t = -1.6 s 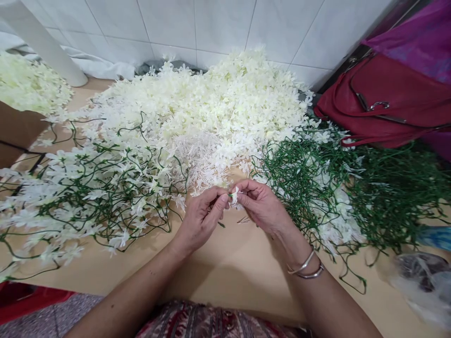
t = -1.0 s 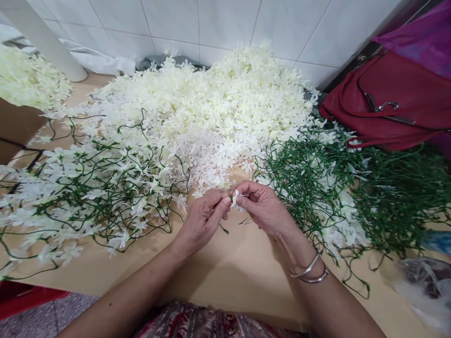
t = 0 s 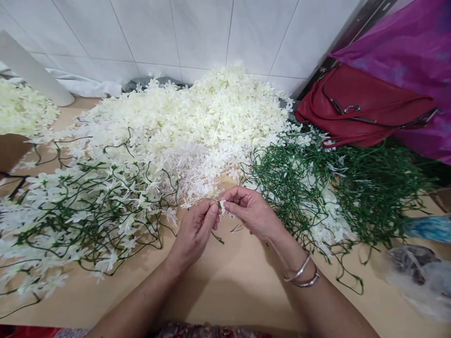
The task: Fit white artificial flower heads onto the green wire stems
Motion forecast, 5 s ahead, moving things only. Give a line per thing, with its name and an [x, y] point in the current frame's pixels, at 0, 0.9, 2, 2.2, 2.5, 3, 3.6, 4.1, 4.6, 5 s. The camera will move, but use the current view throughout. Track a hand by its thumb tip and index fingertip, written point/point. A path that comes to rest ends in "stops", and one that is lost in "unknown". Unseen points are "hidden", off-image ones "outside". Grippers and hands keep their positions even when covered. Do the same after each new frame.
green wire stem: [214, 235] [213, 246] [204, 259] stops
white artificial flower head: [223, 207] [219, 201] [237, 252] stops
white artificial flower head: hidden hidden [216, 210] [215, 213] [211, 212] [207, 208] [208, 204] [218, 199] [229, 204] [226, 201]
small white plastic stamen: hidden hidden hidden hidden hidden [224, 181] [240, 186] [227, 203] hidden hidden
left hand: [216, 205]/[217, 223] [213, 209]/[216, 226] [214, 211]/[212, 215] [214, 213]/[209, 218] [212, 212]/[211, 212] [208, 207]/[205, 205] [208, 201]/[206, 203] [218, 198]/[212, 196] [224, 208]/[225, 203] [228, 204]/[224, 198]
right hand: [221, 205]/[223, 202] [239, 191]/[240, 187] [242, 186]/[243, 188] [247, 174]/[244, 173] [244, 170]/[241, 167] [229, 182]/[229, 179] [247, 188]/[245, 191] [230, 205]/[228, 205] [228, 210]/[232, 217] [230, 206]/[230, 211]

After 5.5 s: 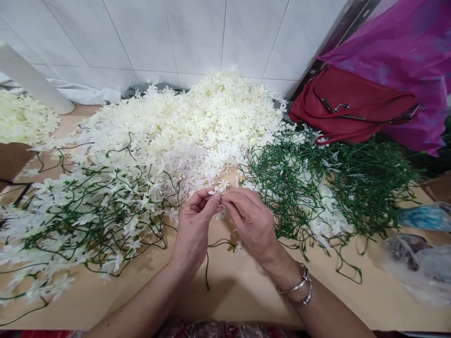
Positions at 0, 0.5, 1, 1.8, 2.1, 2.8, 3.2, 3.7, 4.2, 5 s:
green wire stem: [208, 255] [208, 255] [208, 255] [208, 255] [208, 255] [209, 233] [222, 236] [215, 243] [212, 243] [211, 248]
white artificial flower head: [238, 248] [238, 248] [238, 248] [238, 248] [238, 248] [220, 226] [233, 241] [225, 252] [224, 253] [226, 262]
white artificial flower head: [216, 192] [217, 195] [226, 194] [228, 198] [229, 197] [247, 185] [240, 198] [223, 208] [219, 211] [215, 215]
left hand: [221, 194]/[216, 194] [222, 195]/[218, 191] [230, 198]/[227, 192] [224, 204]/[230, 197] [224, 204]/[228, 197] [210, 276]/[216, 286] [220, 220]/[221, 223] [217, 214]/[216, 217] [217, 213]/[215, 219] [214, 215]/[215, 221]
right hand: [227, 200]/[218, 203] [226, 201]/[229, 199] [230, 196]/[238, 190] [231, 198]/[235, 187] [230, 196]/[232, 198] [246, 185]/[249, 189] [240, 197]/[240, 199] [223, 207]/[226, 210] [219, 209]/[223, 212] [215, 212]/[223, 216]

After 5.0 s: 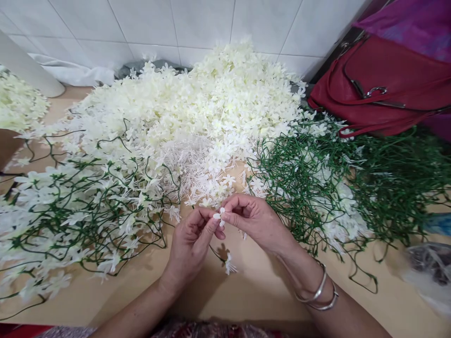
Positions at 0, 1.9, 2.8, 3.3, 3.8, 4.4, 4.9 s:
white artificial flower head: hidden hidden hidden [225, 189] [217, 185] [212, 182] [211, 181]
small white plastic stamen: hidden hidden hidden hidden [237, 166] [217, 182] hidden
left hand: [219, 217]/[220, 223] [149, 199]/[105, 169] [230, 204]/[233, 199] [220, 196]/[223, 186] [218, 185]/[212, 181] [211, 179]/[209, 182] [209, 179]/[209, 181]
right hand: [220, 217]/[229, 219] [241, 191]/[240, 194] [260, 170]/[256, 171] [249, 171]/[243, 176] [245, 166]/[239, 167] [218, 183]/[217, 184] [217, 184]/[216, 185]

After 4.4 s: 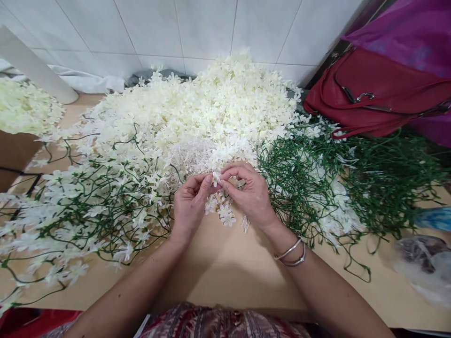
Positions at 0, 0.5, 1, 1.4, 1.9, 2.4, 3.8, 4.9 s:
green wire stem: hidden hidden hidden hidden hidden [246, 183] [246, 204] [244, 207]
white artificial flower head: [216, 178] [215, 178] [217, 178] [224, 180] [273, 170] [268, 189] [254, 204] [251, 205]
left hand: [216, 176]/[214, 179] [214, 176]/[213, 178] [215, 178]/[216, 178] [220, 181]/[222, 178] [236, 195]/[240, 190] [243, 185]/[246, 184] [244, 205]/[249, 204] [244, 206]/[248, 207]
right hand: [221, 179]/[221, 181] [221, 181]/[220, 182] [222, 181]/[218, 183] [223, 181]/[221, 176] [269, 170]/[276, 172] [266, 189]/[266, 190] [253, 203]/[251, 203] [247, 205]/[248, 205]

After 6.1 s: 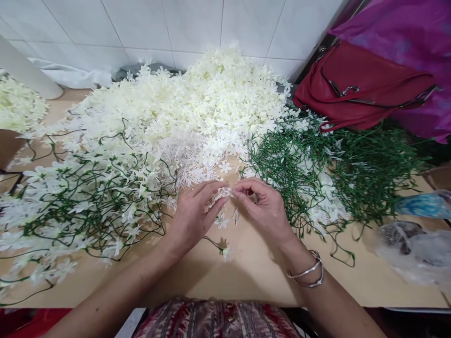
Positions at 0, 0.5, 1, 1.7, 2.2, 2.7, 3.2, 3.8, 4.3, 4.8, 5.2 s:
green wire stem: [209, 240] [209, 240] [209, 240] [209, 240] [209, 240] [198, 240] [212, 223] [209, 196] [211, 196] [212, 202] [211, 206]
white artificial flower head: [227, 253] [227, 253] [227, 253] [227, 253] [227, 253] [205, 259] [202, 261] [227, 203] [227, 201] [230, 210] [232, 210]
white artificial flower head: [225, 193] [213, 180] [231, 150] [239, 156] [257, 154] [247, 162] [243, 162] [227, 179] [220, 185] [219, 188] [215, 190]
left hand: [223, 197]/[227, 188] [217, 181]/[215, 183] [228, 153]/[228, 153] [233, 164]/[238, 161] [215, 197]/[217, 194] [205, 215]/[206, 219] [199, 222]/[205, 226] [211, 186]/[211, 184] [215, 189]/[213, 187] [215, 189]/[213, 190] [212, 191]/[211, 195]
right hand: [235, 192]/[233, 194] [244, 183]/[236, 188] [242, 161]/[243, 165] [239, 161]/[241, 163] [252, 156]/[256, 156] [244, 162]/[248, 158] [240, 161]/[244, 160] [225, 179]/[228, 178] [218, 186]/[221, 187] [218, 187]/[221, 189] [212, 189]/[217, 192]

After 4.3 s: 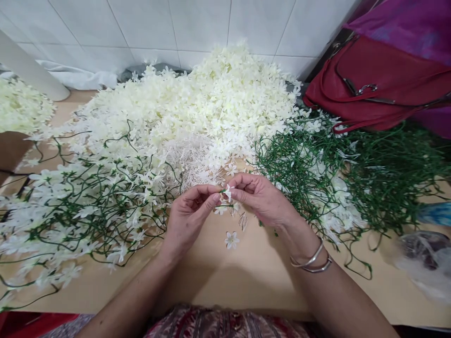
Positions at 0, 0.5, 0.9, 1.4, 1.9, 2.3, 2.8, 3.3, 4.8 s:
green wire stem: [218, 203] [219, 209] [218, 213] [215, 213] [216, 209] [218, 210] [200, 229] [163, 267] hidden
white artificial flower head: [236, 209] [240, 219] [241, 219] [238, 217] [233, 215] [235, 212] [221, 236] [197, 278] [197, 278]
white artificial flower head: [228, 192] [228, 195] [223, 196] [219, 195] [218, 189] [221, 194] [208, 207] [187, 229] hidden
left hand: [222, 196]/[220, 192] [222, 195]/[220, 196] [220, 197]/[218, 200] [216, 195]/[215, 198] [215, 191]/[214, 194] [217, 194]/[216, 198] [195, 190]/[194, 187] [169, 178]/[167, 170] [210, 182]/[203, 180]
right hand: [227, 192]/[229, 193] [227, 193]/[229, 195] [220, 195]/[224, 198] [215, 193]/[222, 196] [221, 187]/[218, 183] [219, 192]/[223, 194] [232, 177]/[230, 177] [232, 180]/[230, 179] [225, 185]/[223, 187]

